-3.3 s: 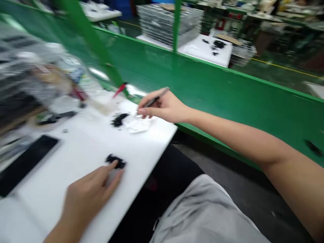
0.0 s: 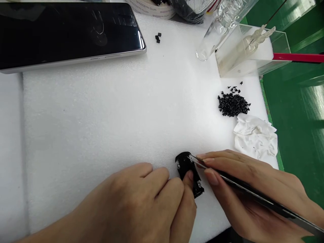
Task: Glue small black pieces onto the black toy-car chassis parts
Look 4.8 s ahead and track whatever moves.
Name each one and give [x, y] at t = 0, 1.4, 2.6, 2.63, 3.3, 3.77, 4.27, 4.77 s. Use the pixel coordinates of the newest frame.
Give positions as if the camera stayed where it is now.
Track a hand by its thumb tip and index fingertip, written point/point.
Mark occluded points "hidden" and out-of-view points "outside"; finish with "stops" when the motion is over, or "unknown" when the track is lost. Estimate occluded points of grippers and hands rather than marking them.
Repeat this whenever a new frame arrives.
metal tweezers: [258, 197] [260, 197] [261, 181] [262, 180] [266, 169] [190, 94] [203, 95] [203, 95]
thin needle applicator: [273, 16] [273, 16] [273, 16] [273, 16] [273, 16] [273, 16] [290, 4] [278, 150]
left hand: [180, 198]/[187, 193] [185, 196]/[189, 190] [180, 194]/[192, 180] [182, 195]/[194, 178] [194, 202]/[189, 170] [185, 199]/[192, 177] [184, 195]/[188, 174] [211, 221]/[198, 176]
right hand: [210, 163]/[204, 164] [219, 165]/[206, 171] [218, 160]/[210, 155] [219, 160]/[212, 155] [215, 157]/[218, 145] [169, 107]/[172, 100] outside [290, 151]/[322, 153]

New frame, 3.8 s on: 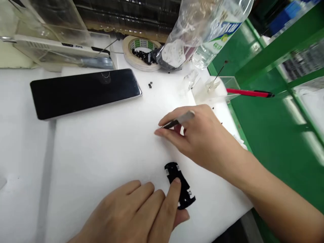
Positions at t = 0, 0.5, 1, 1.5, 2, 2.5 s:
metal tweezers: [175, 122] [184, 123] stops
thin needle applicator: [220, 72] [225, 71] [231, 159] [207, 163] [208, 161] [228, 94]
left hand: [176, 205]/[180, 187] [174, 201]/[177, 185] [197, 222]/[185, 186] [178, 204]/[180, 184] stops
right hand: [160, 134]/[162, 128] [221, 67]/[221, 68] [237, 159]/[247, 159] [211, 167]/[215, 159] [213, 165]/[216, 158] [259, 85]/[254, 88]

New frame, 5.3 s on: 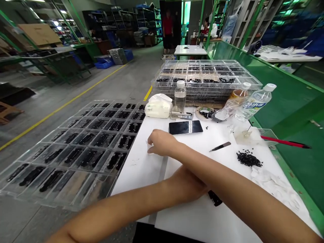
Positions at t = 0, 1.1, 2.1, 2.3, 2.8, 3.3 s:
black toy-car chassis: hidden [220, 191] [219, 192] [219, 191] [224, 203] hidden
white glue bottle: hidden [263, 181] [259, 182] [259, 181] [220, 175] [156, 151]
right hand: [148, 153]/[149, 144] [247, 172]/[242, 174] [245, 171]/[241, 179] [243, 171]/[240, 179] [214, 171]/[211, 158] [158, 153]/[159, 145]

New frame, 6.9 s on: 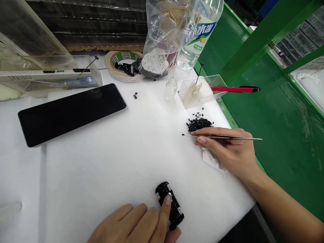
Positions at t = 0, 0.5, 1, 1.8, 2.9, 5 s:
metal tweezers: [224, 137] [219, 142] [245, 164] [219, 212] [224, 205] hidden
black toy-car chassis: hidden hidden [170, 204] [173, 204] [171, 205] [168, 213]
small black piece: [183, 134] [183, 135] [191, 142] [166, 188] [168, 179] hidden
right hand: [197, 141]/[195, 133] [194, 141]/[191, 135] [207, 158]/[203, 149] [183, 196]/[174, 197] [187, 189]/[179, 185] unknown

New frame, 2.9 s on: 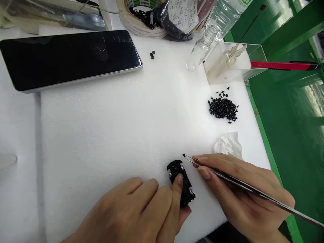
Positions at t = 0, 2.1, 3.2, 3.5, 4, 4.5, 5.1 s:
metal tweezers: [254, 191] hidden [196, 107] stops
black toy-car chassis: [181, 183] [184, 190] [186, 187] [188, 191] [183, 188] [185, 188] [185, 190]
thin needle applicator: [251, 26] [251, 26] [251, 26] [251, 26] [243, 35] [229, 94] [215, 152]
crumpled white tissue: [228, 146] [228, 146] [309, 158] outside [219, 33] stops
left hand: [182, 202]/[187, 184] [186, 223]/[182, 188] [185, 209]/[190, 188] [188, 213]/[192, 190] [182, 212]/[184, 187] [188, 211]/[189, 185] [189, 210]/[184, 182]

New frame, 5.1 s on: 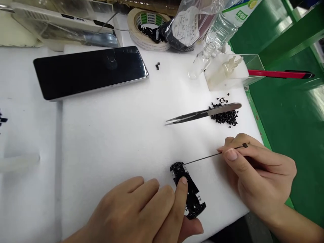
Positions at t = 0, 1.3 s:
black toy-car chassis: [187, 190] [189, 208]
thin needle applicator: [216, 155] [257, 35]
left hand: [191, 210]/[187, 183] [159, 191]/[176, 172]
right hand: [221, 152]/[224, 157] [296, 10]/[273, 35]

